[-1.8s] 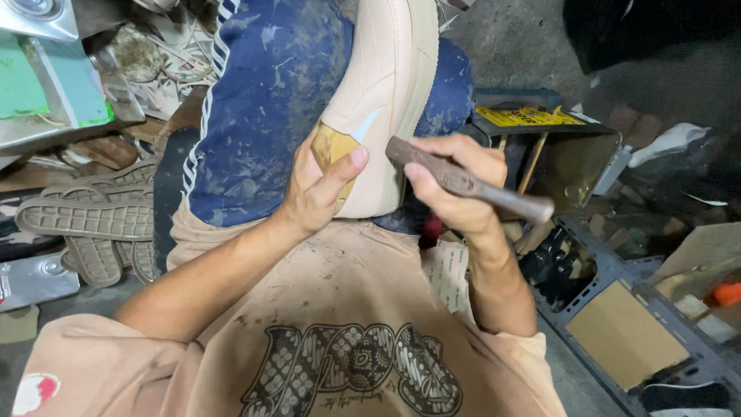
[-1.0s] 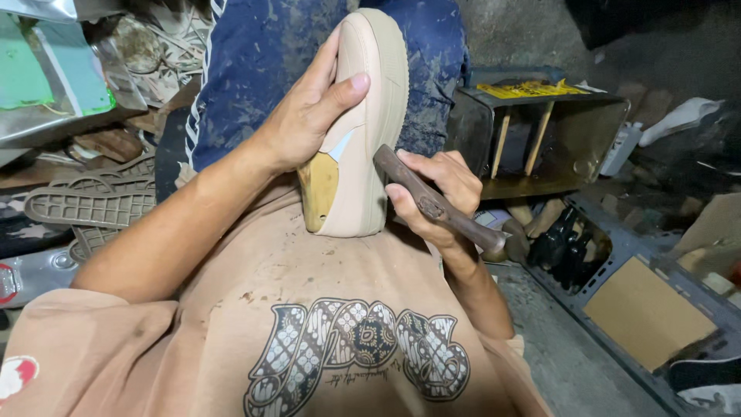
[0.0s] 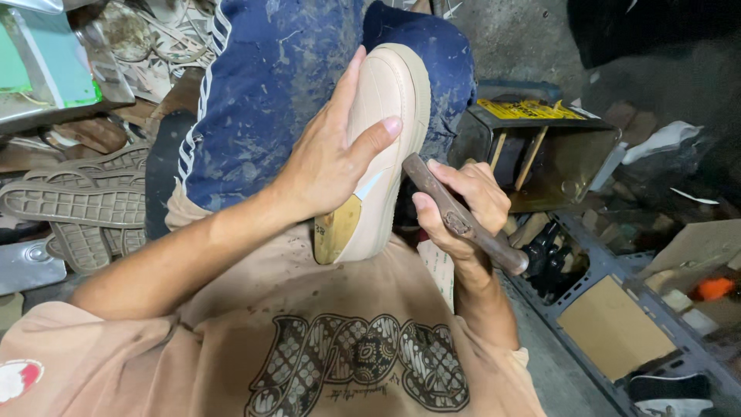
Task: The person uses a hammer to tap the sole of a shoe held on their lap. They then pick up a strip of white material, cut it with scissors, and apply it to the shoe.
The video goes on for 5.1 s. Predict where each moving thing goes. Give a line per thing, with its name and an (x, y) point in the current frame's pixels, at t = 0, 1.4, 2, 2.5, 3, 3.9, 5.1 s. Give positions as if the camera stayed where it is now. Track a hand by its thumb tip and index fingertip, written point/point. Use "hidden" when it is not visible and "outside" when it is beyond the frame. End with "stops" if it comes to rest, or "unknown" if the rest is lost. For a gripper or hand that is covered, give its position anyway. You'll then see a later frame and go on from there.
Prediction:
beige shoe on wooden last: (376, 156) (371, 154) (374, 147) (377, 150) (382, 154) (371, 142) (370, 131)
cobbler's hammer: (461, 218) (483, 204) (499, 200) (490, 216) (495, 226) (494, 192) (506, 154)
left hand: (394, 128)/(362, 54) (405, 163)/(381, 55) (400, 167)/(389, 59) (392, 178)/(387, 58) (395, 176)/(392, 59) (401, 159)/(384, 52) (398, 142)/(383, 51)
right hand: (421, 197)/(435, 173) (442, 188)/(455, 158) (435, 175)/(447, 154) (440, 197)/(455, 166) (446, 204)/(459, 174) (439, 175)/(456, 143) (447, 146)/(454, 121)

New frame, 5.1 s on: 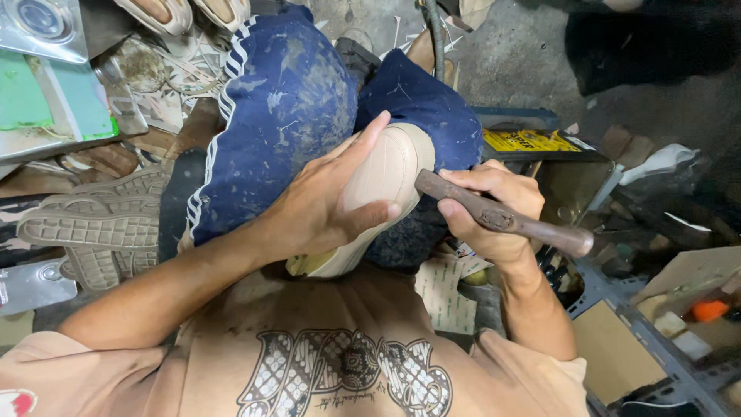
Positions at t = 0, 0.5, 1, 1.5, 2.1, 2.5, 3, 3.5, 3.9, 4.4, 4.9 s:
beige shoe on wooden last: (373, 197) (374, 193) (378, 189) (374, 190) (396, 210) (344, 158) (353, 160) (352, 163) (342, 154) (348, 144) (348, 144)
cobbler's hammer: (498, 217) (511, 213) (518, 206) (527, 191) (634, 186) (522, 271) (518, 273) (551, 254) (540, 265) (527, 277) (536, 258)
left hand: (398, 215)/(386, 119) (398, 219)/(389, 119) (391, 220)/(392, 122) (394, 220)/(392, 122) (403, 270)/(413, 123) (423, 217)/(437, 111) (421, 212)/(446, 121) (423, 173)/(450, 135) (430, 188)/(460, 154) (417, 219)/(448, 136) (425, 209)/(448, 141)
right hand: (444, 206)/(450, 182) (452, 210)/(452, 180) (454, 197)/(459, 171) (453, 190)/(456, 162) (587, 217)/(554, 172) (482, 251)/(499, 217) (477, 245)/(498, 217) (478, 228)/(487, 211) (469, 245)/(476, 224) (476, 254)/(487, 225) (476, 233)/(484, 214)

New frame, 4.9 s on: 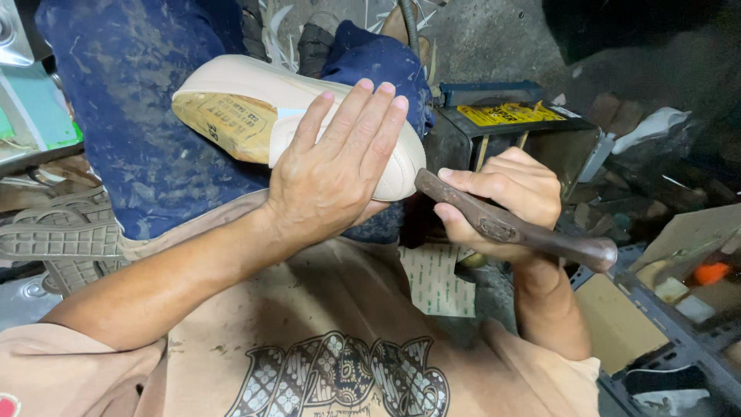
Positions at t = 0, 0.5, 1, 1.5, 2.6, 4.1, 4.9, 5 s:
beige shoe on wooden last: (299, 122) (297, 128) (300, 126) (292, 127) (322, 126) (316, 117) (316, 183) (315, 183)
cobbler's hammer: (504, 225) (513, 177) (519, 225) (506, 216) (464, 262) (467, 181) (684, 225) (665, 220)
left hand: (392, 187)/(402, 109) (394, 176)/(402, 115) (386, 180)/(406, 121) (380, 172)/(405, 124) (338, 116)/(233, 63) (344, 137)/(256, 81) (336, 217)/(318, 166) (335, 218)/(322, 171)
right hand: (439, 204)/(447, 184) (435, 192)/(431, 178) (450, 215)/(457, 183) (434, 205)/(440, 181) (415, 243)/(429, 212) (403, 187)/(400, 176) (657, 274)/(642, 211) (602, 274)/(589, 218)

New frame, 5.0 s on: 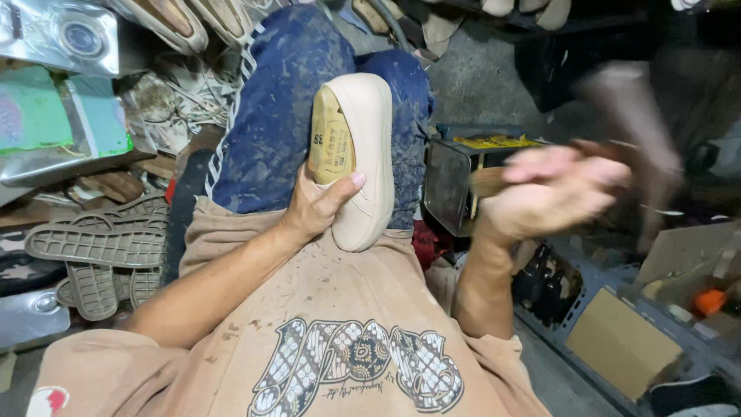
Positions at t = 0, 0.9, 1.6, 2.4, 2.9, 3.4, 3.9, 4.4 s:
beige shoe on wooden last: (353, 156) (357, 166) (351, 159) (352, 155) (352, 163) (349, 155) (338, 114) (327, 111)
cobbler's hammer: (634, 139) (420, 119) (457, 97) (462, 155) (449, 190) (438, 211) (500, 166) (477, 153)
left hand: (369, 184)/(357, 149) (366, 197)/(355, 160) (363, 190)/(357, 156) (364, 186)/(355, 153) (364, 190)/(357, 163) (358, 184)/(348, 160) (344, 150)/(317, 109) (340, 148)/(315, 110)
right hand: (597, 194)/(579, 153) (390, 133)/(390, 124) (430, 112)/(428, 159) (440, 160)/(432, 182) (483, 167)/(459, 174) (419, 220)/(412, 261) (471, 177)/(464, 184) (426, 143)/(435, 127)

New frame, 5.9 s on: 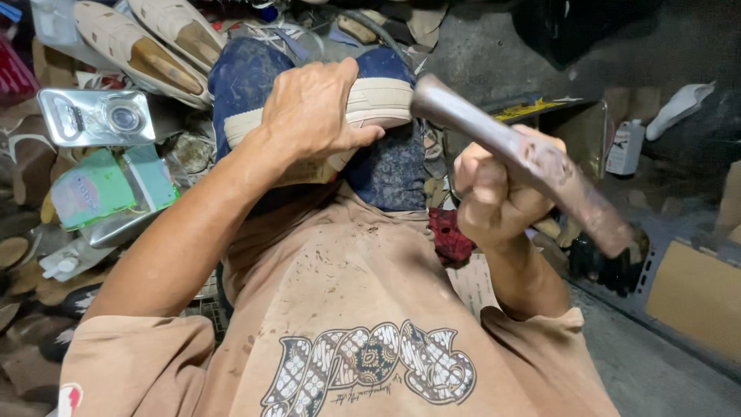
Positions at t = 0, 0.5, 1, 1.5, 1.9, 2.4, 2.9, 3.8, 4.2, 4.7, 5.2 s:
beige shoe on wooden last: (324, 130) (322, 128) (318, 129) (371, 173) (380, 179) (376, 176) (380, 174) (361, 168) (361, 161) stops
cobbler's hammer: (527, 162) (467, 123) (460, 135) (532, 130) (502, 120) (510, 118) (547, 111) (469, 72) (481, 93) (556, 62) (464, 134)
left hand: (383, 139)/(345, 97) (376, 144)/(342, 101) (376, 141)/(349, 100) (392, 178)/(367, 140) (428, 170)/(414, 129) (417, 169)/(399, 134) (417, 170)/(404, 131) (388, 126)/(383, 101) (393, 124)/(380, 97) (390, 121)/(380, 97) (377, 132)/(362, 92)
right hand: (465, 169)/(457, 168) (451, 137)/(448, 131) (460, 141)/(449, 164) (513, 143)/(492, 156) (499, 126)/(485, 155) (531, 113)/(518, 143) (533, 128)/(518, 144) (450, 89)/(453, 135) (465, 113)/(457, 126) (541, 88)/(518, 93) (457, 147)/(444, 155)

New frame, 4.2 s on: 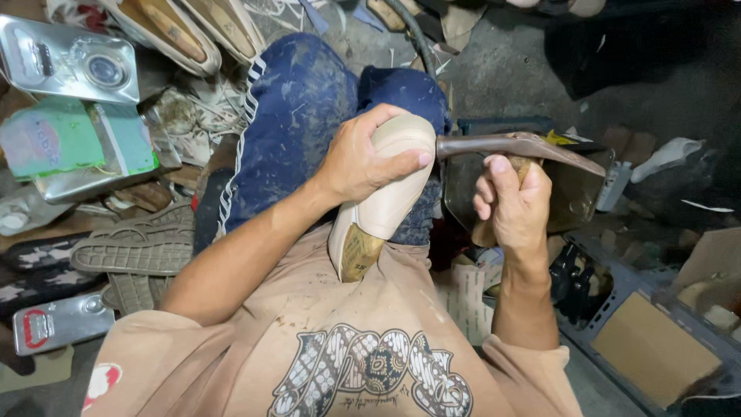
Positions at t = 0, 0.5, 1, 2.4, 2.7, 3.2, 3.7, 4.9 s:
beige shoe on wooden last: (382, 195) (383, 195) (381, 193) (367, 172) (374, 151) (372, 142) stops
cobbler's hammer: (521, 148) (611, 146) (490, 181) (515, 210) (495, 188) (540, 161) (531, 172) (500, 234)
left hand: (426, 166)/(416, 128) (425, 163)/(416, 128) (408, 171)/(397, 118) (354, 233)/(339, 154) (364, 183)/(362, 154) (366, 181)/(361, 166) (362, 176)/(358, 165) (365, 150)/(363, 145)
right hand: (499, 165)/(487, 174) (588, 167)/(561, 163) (480, 194)/(465, 197) (486, 225)/(469, 224) (487, 194)/(468, 191) (497, 176)/(482, 158) (479, 186)/(454, 193) (474, 240)/(477, 224)

